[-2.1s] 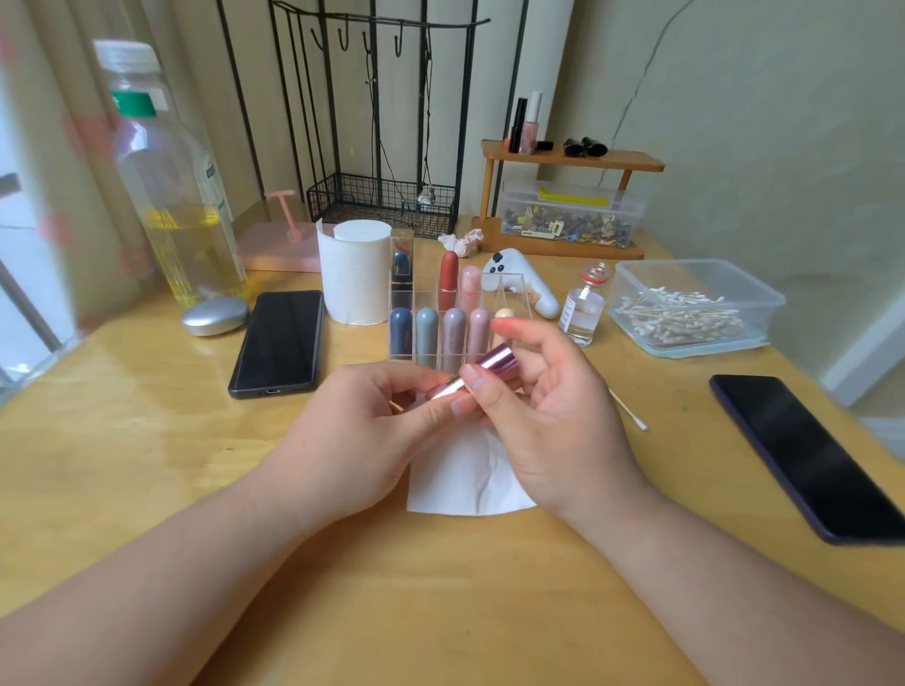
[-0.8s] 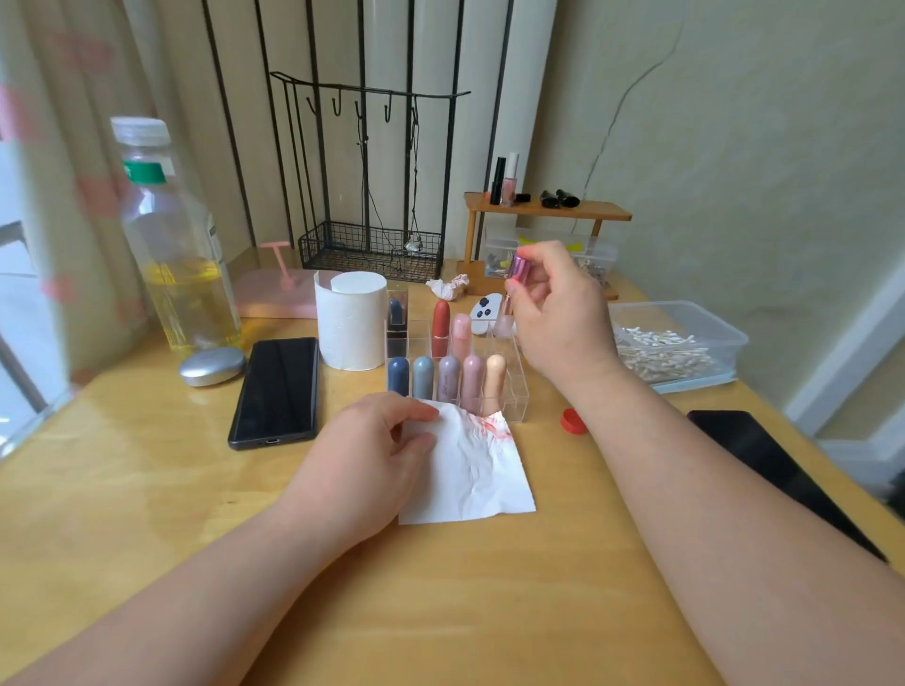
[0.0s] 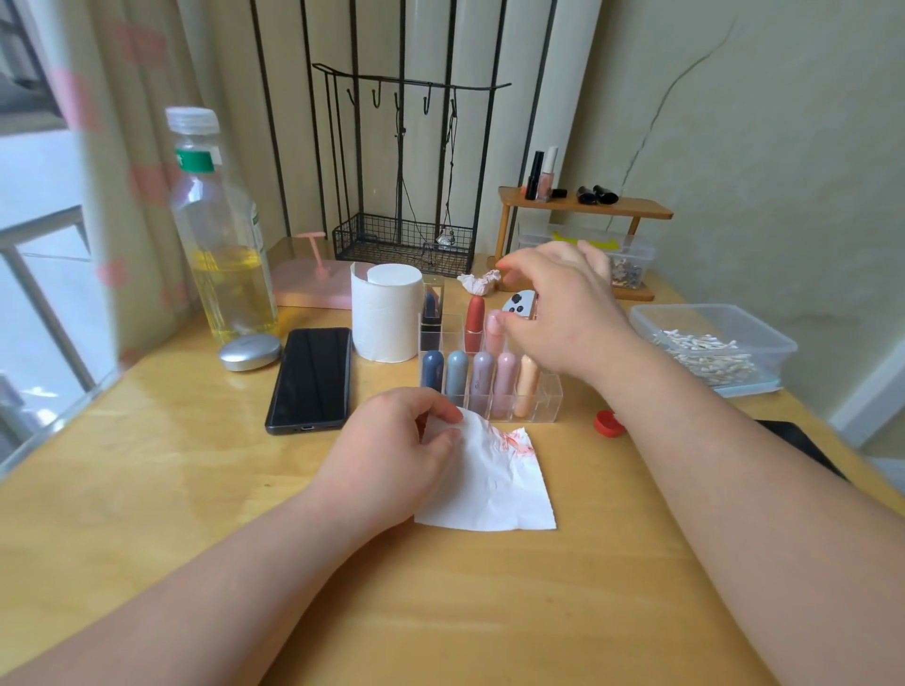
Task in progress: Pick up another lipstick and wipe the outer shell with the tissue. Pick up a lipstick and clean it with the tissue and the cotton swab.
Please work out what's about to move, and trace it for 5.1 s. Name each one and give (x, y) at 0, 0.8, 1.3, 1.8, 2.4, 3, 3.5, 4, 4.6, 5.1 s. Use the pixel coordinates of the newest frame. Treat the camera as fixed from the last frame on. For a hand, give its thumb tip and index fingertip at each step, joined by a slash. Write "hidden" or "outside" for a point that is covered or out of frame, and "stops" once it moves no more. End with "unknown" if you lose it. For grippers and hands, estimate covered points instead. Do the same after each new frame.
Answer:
stained white tissue: (488, 475) (487, 474) (483, 484) (475, 501) (467, 506) (474, 490) (476, 492) (481, 490) (453, 521) (454, 491)
square black glitter lipstick cap: (433, 300) (434, 287) (492, 237) (512, 418) (453, 422) (454, 413) (461, 418) (459, 418) (448, 429) (425, 394)
gold and black lipstick body: (431, 325) (431, 325) (431, 325) (431, 325) (431, 325) (429, 319) (428, 318) (442, 301) (525, 379) (535, 420)
left hand: (450, 423)/(462, 417) (449, 422)/(461, 414) (446, 419)/(458, 422) (530, 464)/(511, 395) (473, 445)/(459, 438) (470, 432)/(461, 420) (474, 438)/(462, 427) (473, 439)/(464, 426) (469, 456)/(444, 446) (446, 425)/(443, 416)
right hand: (501, 308)/(499, 261) (429, 288)/(424, 252) (496, 235)/(497, 203) (521, 417)/(496, 386) (456, 310)/(474, 233) (419, 313)/(433, 221) (422, 310)/(424, 212) (437, 288)/(447, 212) (512, 359)/(550, 236) (520, 436)/(545, 342)

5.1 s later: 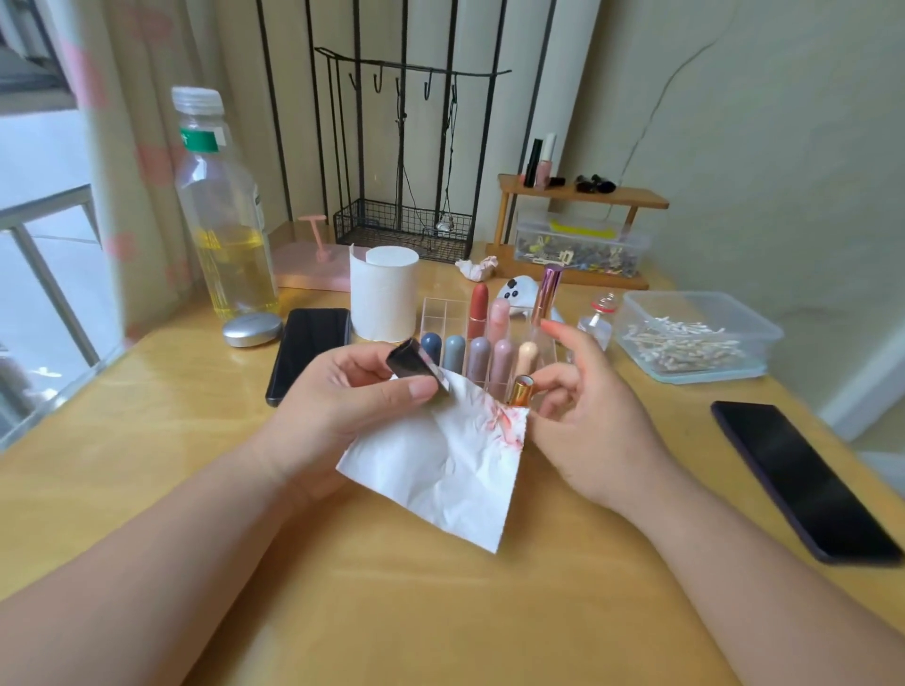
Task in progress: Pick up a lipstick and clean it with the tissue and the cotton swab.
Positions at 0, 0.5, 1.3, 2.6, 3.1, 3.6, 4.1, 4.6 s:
stained white tissue: (441, 455) (460, 428) (566, 445) (559, 504) (555, 491) (551, 507) (549, 491) (549, 501)
square black glitter lipstick cap: (416, 365) (418, 345) (481, 421) (495, 430) (483, 419) (496, 414) (491, 441) (486, 421)
left hand: (434, 392)/(433, 387) (450, 391)/(441, 361) (505, 457)/(478, 434) (493, 441)/(498, 438) (491, 422)/(487, 441) (494, 419)/(506, 409) (499, 419)/(509, 456) (508, 432)/(484, 429)
right hand: (507, 409)/(534, 320) (505, 448)/(472, 437) (550, 398)/(522, 365) (528, 455)/(526, 489) (532, 459)/(524, 472) (529, 457)/(506, 473) (526, 451)/(513, 426) (535, 424)/(505, 469)

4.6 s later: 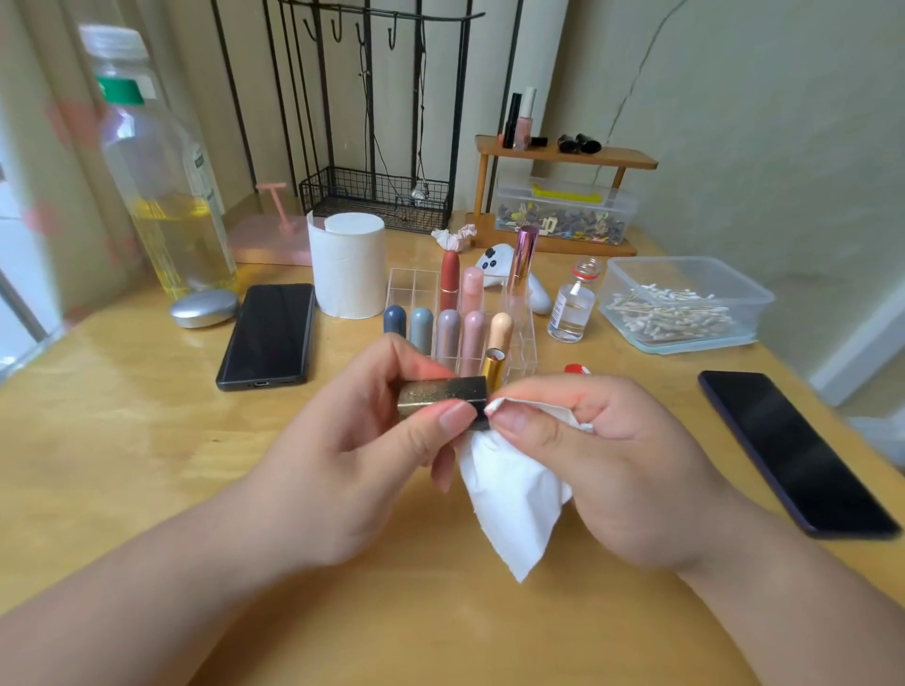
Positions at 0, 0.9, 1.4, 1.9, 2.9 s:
stained white tissue: (515, 488) (517, 476) (529, 478) (522, 468) (528, 470)
left hand: (465, 413)/(442, 409) (472, 406)/(461, 447) (495, 391)/(482, 375) (459, 375)/(444, 472) (487, 419)/(471, 385)
right hand: (499, 402)/(466, 454) (505, 411)/(495, 467) (496, 391)/(437, 379) (507, 409)/(475, 449) (508, 395)/(446, 392)

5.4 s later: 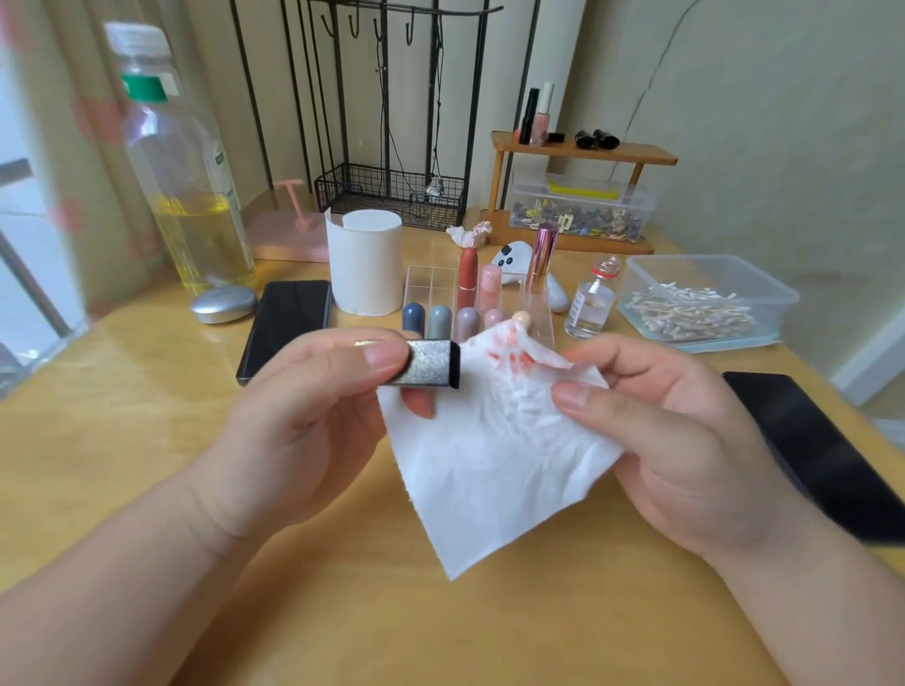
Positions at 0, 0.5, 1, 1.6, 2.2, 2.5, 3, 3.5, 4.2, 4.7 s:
stained white tissue: (495, 438) (545, 471) (536, 601) (539, 585) stops
square black glitter lipstick cap: hidden hidden (395, 345) (507, 455) (496, 438) (493, 431) (499, 434) (503, 440) (502, 439) (499, 432)
cotton swab: (629, 392) (629, 392) (629, 392) (629, 392) (629, 392) (629, 388) (647, 365) (636, 378) (642, 362) (645, 347)
right hand: (555, 402)/(544, 387) (591, 359)/(543, 372) (505, 497)/(533, 503) (508, 506)/(506, 434) (629, 384)/(656, 391) (627, 401)/(634, 406) (642, 352)/(642, 369) (625, 367)/(634, 370) (635, 353)/(641, 361) (636, 343)/(649, 343)

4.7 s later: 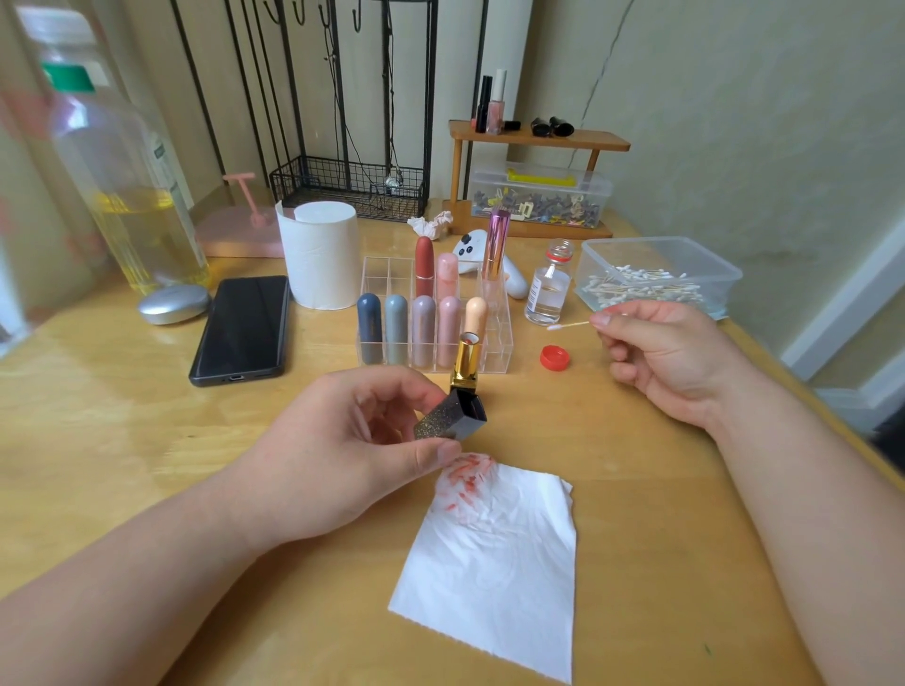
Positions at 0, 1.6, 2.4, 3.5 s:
square black glitter lipstick cap: (451, 416) (436, 394) (443, 408) (438, 410)
cotton swab: (580, 324) (529, 371) (514, 399) (573, 329)
left hand: (457, 446)/(446, 408) (450, 436)/(448, 366) (446, 447)/(457, 378) (436, 458)/(453, 388)
right hand: (588, 325)/(600, 323) (507, 335)/(523, 373) (498, 373)/(526, 388) (579, 291)/(614, 314)

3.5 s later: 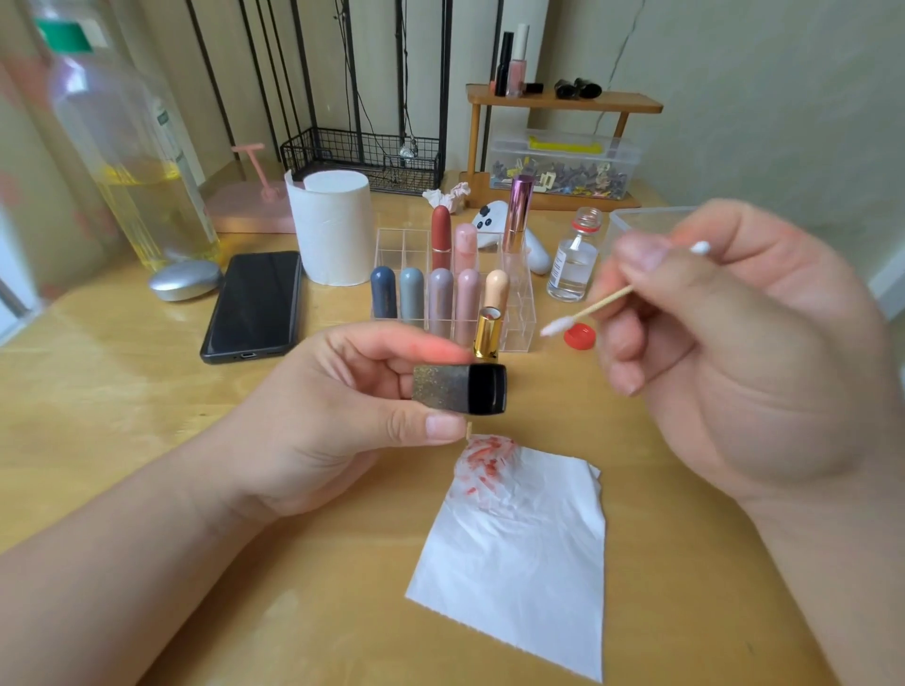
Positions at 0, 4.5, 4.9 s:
left hand: (458, 440)/(475, 364) (442, 398)/(437, 372) (449, 392)/(481, 329)

